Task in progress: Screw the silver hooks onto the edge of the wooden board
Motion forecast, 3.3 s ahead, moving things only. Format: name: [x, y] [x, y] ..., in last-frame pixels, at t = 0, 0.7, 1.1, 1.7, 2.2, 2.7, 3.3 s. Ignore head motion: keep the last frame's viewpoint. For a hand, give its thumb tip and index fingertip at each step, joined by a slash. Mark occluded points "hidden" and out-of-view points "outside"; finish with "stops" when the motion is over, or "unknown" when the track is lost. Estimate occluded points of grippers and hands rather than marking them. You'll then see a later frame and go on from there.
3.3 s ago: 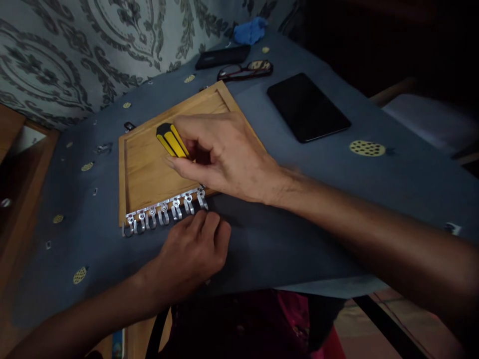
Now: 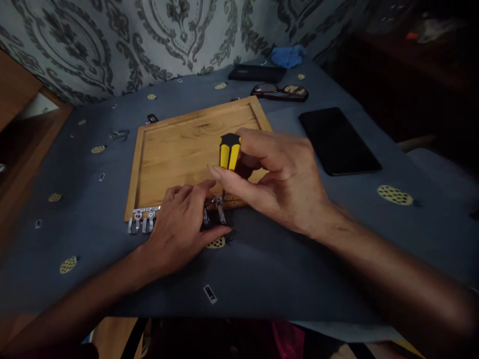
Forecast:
yellow and black screwdriver: [228, 162] [227, 162] [226, 163] [227, 161] [234, 158] [230, 165] [214, 169]
right hand: [213, 167]/[232, 177] [209, 168]/[234, 177] [210, 167]/[232, 177] [205, 172]/[226, 177] [213, 167]/[228, 174] [209, 174]/[221, 180] [199, 193]/[194, 162]

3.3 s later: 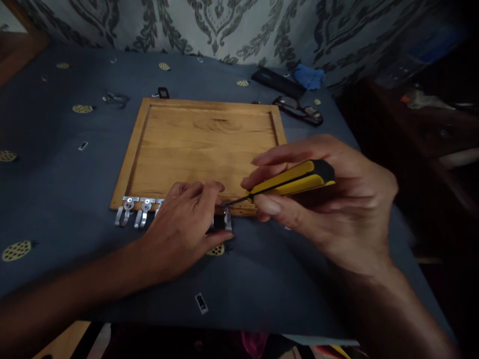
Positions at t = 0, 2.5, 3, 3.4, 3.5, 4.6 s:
yellow and black screwdriver: [280, 184] [326, 179] [291, 186] [290, 187] [289, 187] [280, 180]
right hand: [241, 204]/[257, 168] [285, 184]/[297, 194] [254, 194]/[270, 202] [245, 210]/[266, 195] [248, 204]/[272, 195] [259, 196]/[268, 170]

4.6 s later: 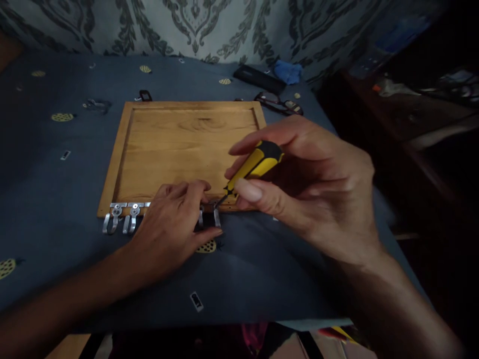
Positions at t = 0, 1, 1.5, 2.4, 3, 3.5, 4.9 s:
yellow and black screwdriver: [246, 173] [251, 165] [256, 172] [258, 179] [271, 161] [262, 166] [266, 175]
right hand: [227, 189]/[238, 165] [223, 177]/[262, 183] [233, 184]/[256, 198] [229, 194]/[274, 199] [247, 169]/[271, 176] [239, 180]/[266, 180] [241, 181]/[231, 155]

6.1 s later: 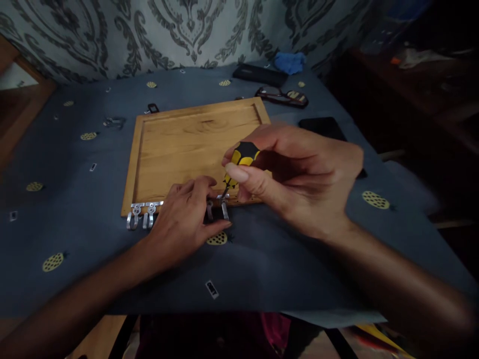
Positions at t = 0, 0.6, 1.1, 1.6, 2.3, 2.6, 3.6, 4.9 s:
yellow and black screwdriver: [238, 165] [221, 155] [268, 136] [243, 156] [236, 165] [240, 165] [251, 157] [251, 168]
left hand: [226, 220]/[216, 187] [224, 219]/[214, 192] [224, 220]/[216, 188] [225, 220]/[216, 188] [225, 220]/[216, 191] [225, 220]/[216, 191] [225, 218]/[217, 190] [225, 215]/[210, 198]
right hand: [218, 175]/[235, 170] [190, 164]/[227, 165] [244, 117]/[295, 134] [216, 162]/[260, 167] [221, 173]/[229, 168] [208, 180]/[248, 180] [224, 160]/[261, 171] [238, 180]/[255, 187]

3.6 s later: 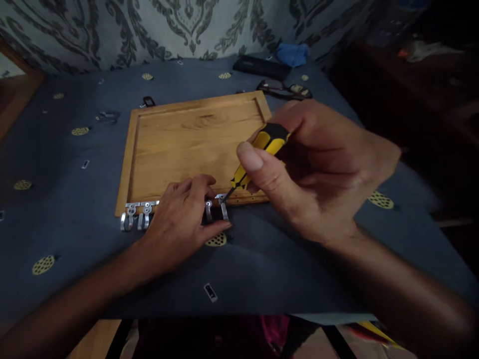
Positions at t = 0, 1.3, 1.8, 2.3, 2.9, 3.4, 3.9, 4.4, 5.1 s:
yellow and black screwdriver: [256, 155] [256, 166] [275, 165] [247, 170] [253, 159] [250, 159] [300, 136] [267, 150] [253, 170]
left hand: [224, 218]/[216, 189] [225, 214]/[209, 197] [225, 216]/[212, 189] [224, 217]/[208, 201] [224, 215]/[214, 193] [225, 215]/[215, 194] [223, 217]/[215, 189] [224, 218]/[217, 188] [222, 228]/[210, 175]
right hand: [226, 158]/[267, 170] [242, 181]/[260, 188] [249, 188]/[254, 185] unknown

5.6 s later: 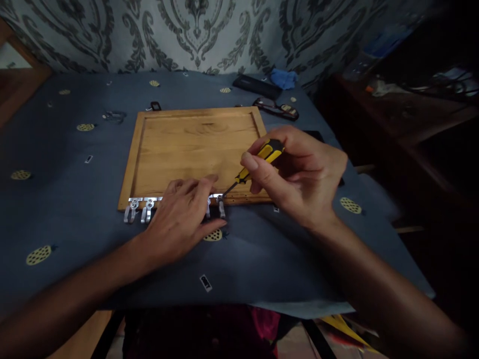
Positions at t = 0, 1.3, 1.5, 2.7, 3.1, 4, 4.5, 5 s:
yellow and black screwdriver: [256, 163] [259, 161] [252, 163] [242, 167] [246, 171] [258, 168] [253, 167] [238, 170]
left hand: [222, 219]/[218, 182] [222, 218]/[217, 189] stops
right hand: [231, 170]/[249, 168] [243, 157]/[243, 159] [238, 162]/[242, 158] [227, 179]/[234, 167] [217, 190]/[246, 174] [234, 179]/[253, 169] [234, 174]/[248, 182] [230, 182]/[230, 153]

